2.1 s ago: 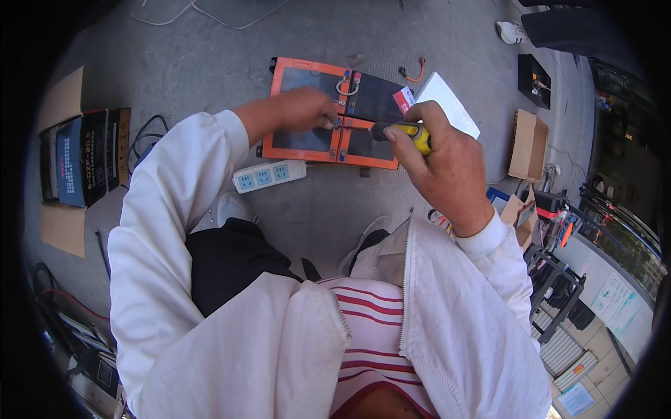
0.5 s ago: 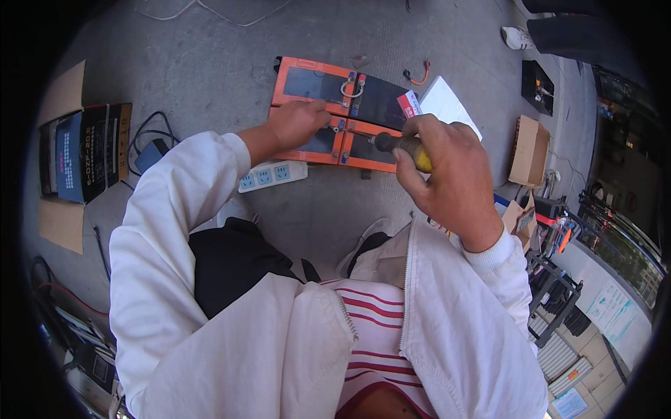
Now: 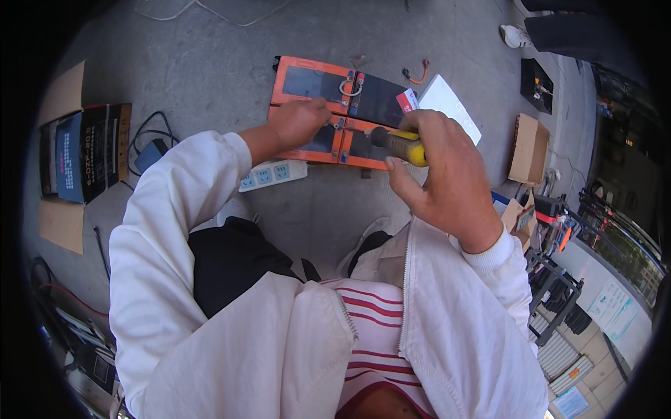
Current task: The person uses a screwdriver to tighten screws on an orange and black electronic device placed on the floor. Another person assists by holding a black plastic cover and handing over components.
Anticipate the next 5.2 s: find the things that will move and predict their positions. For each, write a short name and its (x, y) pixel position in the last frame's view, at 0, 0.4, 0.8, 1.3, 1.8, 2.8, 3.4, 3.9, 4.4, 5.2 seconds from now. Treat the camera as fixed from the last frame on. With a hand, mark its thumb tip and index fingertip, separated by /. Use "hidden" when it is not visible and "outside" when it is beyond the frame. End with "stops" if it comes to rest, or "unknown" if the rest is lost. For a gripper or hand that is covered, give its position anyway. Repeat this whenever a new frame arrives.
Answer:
right hand: (396, 158)/(408, 129) (404, 159)/(411, 136) (406, 158)/(413, 137) (410, 167)/(415, 141) (405, 166)/(417, 139) (402, 165)/(416, 138) (401, 165)/(418, 135) (401, 168)/(416, 134) (395, 159)/(422, 132) (408, 161)/(422, 135)

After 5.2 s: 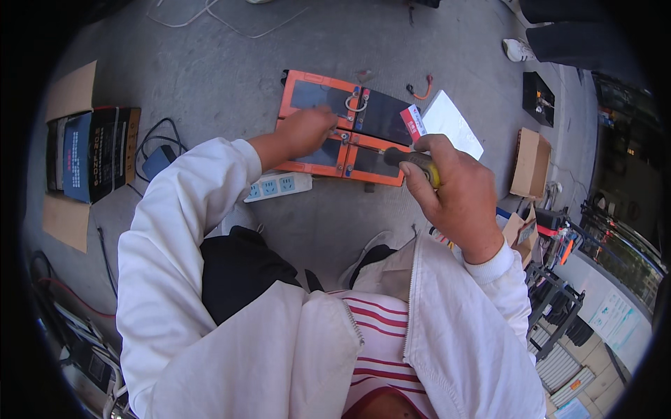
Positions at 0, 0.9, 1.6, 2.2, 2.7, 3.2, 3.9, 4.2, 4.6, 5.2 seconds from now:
left hand: (329, 133)/(329, 129) (332, 135)/(335, 134) (332, 139)/(336, 138) (319, 148)/(339, 135) (317, 149)/(341, 137) (322, 146)/(340, 137) stops
right hand: (411, 177)/(425, 151) (423, 187)/(426, 164) (416, 186)/(417, 161) (390, 179)/(405, 146) (396, 172)/(415, 142) (405, 165)/(413, 138) (400, 161)/(415, 137) (398, 162)/(416, 134) (391, 167)/(414, 142) (391, 165)/(414, 140)

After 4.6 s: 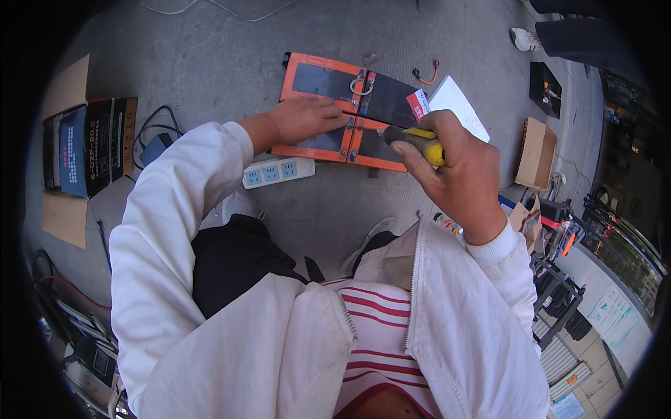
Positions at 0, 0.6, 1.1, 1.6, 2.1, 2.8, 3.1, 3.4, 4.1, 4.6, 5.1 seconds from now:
right hand: (398, 153)/(423, 127) (399, 151)/(423, 126) (388, 161)/(415, 131) (410, 142)/(431, 116) (407, 151)/(436, 130) (411, 150)/(425, 124) (411, 143)/(419, 115) (406, 148)/(414, 119) (403, 158)/(428, 134) (410, 152)/(435, 122) (401, 156)/(429, 129)

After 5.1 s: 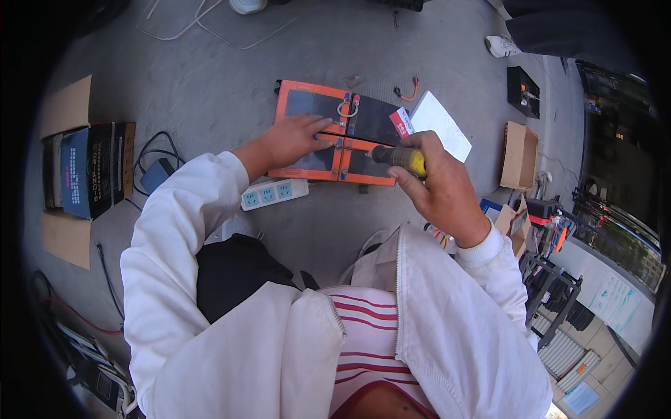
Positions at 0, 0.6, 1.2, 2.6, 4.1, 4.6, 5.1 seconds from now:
yellow and black screwdriver: (386, 155) (386, 157) (399, 160) (504, 146) (410, 200) (405, 199) (394, 203)
short orange jumper wire: (411, 98) (411, 98) (411, 98) (402, 93) (309, 163) (308, 162) (314, 165)
left hand: (310, 145)/(327, 141) (304, 146)/(322, 143) (290, 144)/(315, 141) (393, 84)/(392, 80) (328, 150)/(323, 158) (326, 152)/(320, 161) (331, 149)/(329, 157)
right hand: (387, 172)/(411, 145) (375, 171)/(408, 158) (390, 173)/(414, 156) (519, 152)/(515, 152) (410, 218)/(427, 198) (405, 218)/(423, 196) (404, 215)/(412, 196)

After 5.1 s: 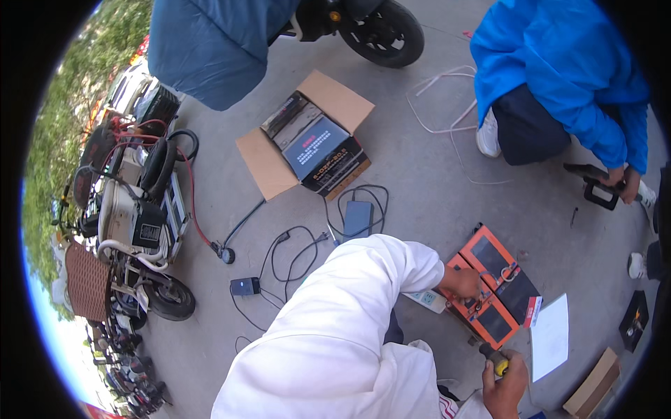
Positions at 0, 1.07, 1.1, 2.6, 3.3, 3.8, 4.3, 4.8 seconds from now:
yellow and black screwdriver: (490, 353) (506, 363) (504, 362) (489, 349) (494, 346) stops
right hand: (489, 365)/(504, 354) (508, 370)/(516, 374) (506, 368)/(515, 374) (482, 357)/(500, 355) (486, 356)/(507, 351) stops

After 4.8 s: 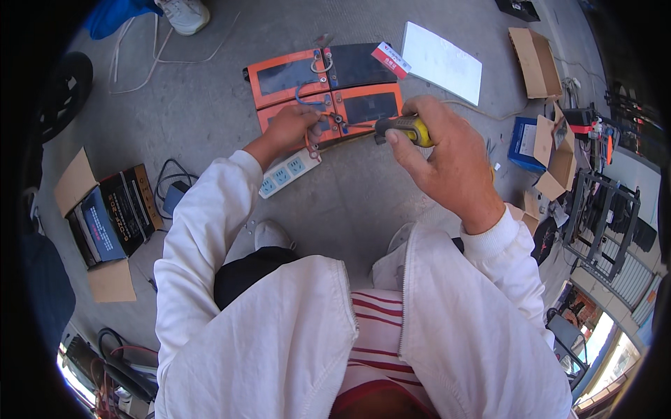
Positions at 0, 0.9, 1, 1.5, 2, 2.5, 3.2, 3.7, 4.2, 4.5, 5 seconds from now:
right hand: (401, 147)/(410, 119) (401, 148)/(404, 121) (403, 146)/(405, 120) (386, 145)/(401, 117) (393, 140)/(406, 113) (394, 140)/(409, 115) (394, 147)/(409, 115) (400, 152)/(409, 123) (397, 152)/(406, 120) (407, 152)/(406, 125) (422, 161)/(409, 135)

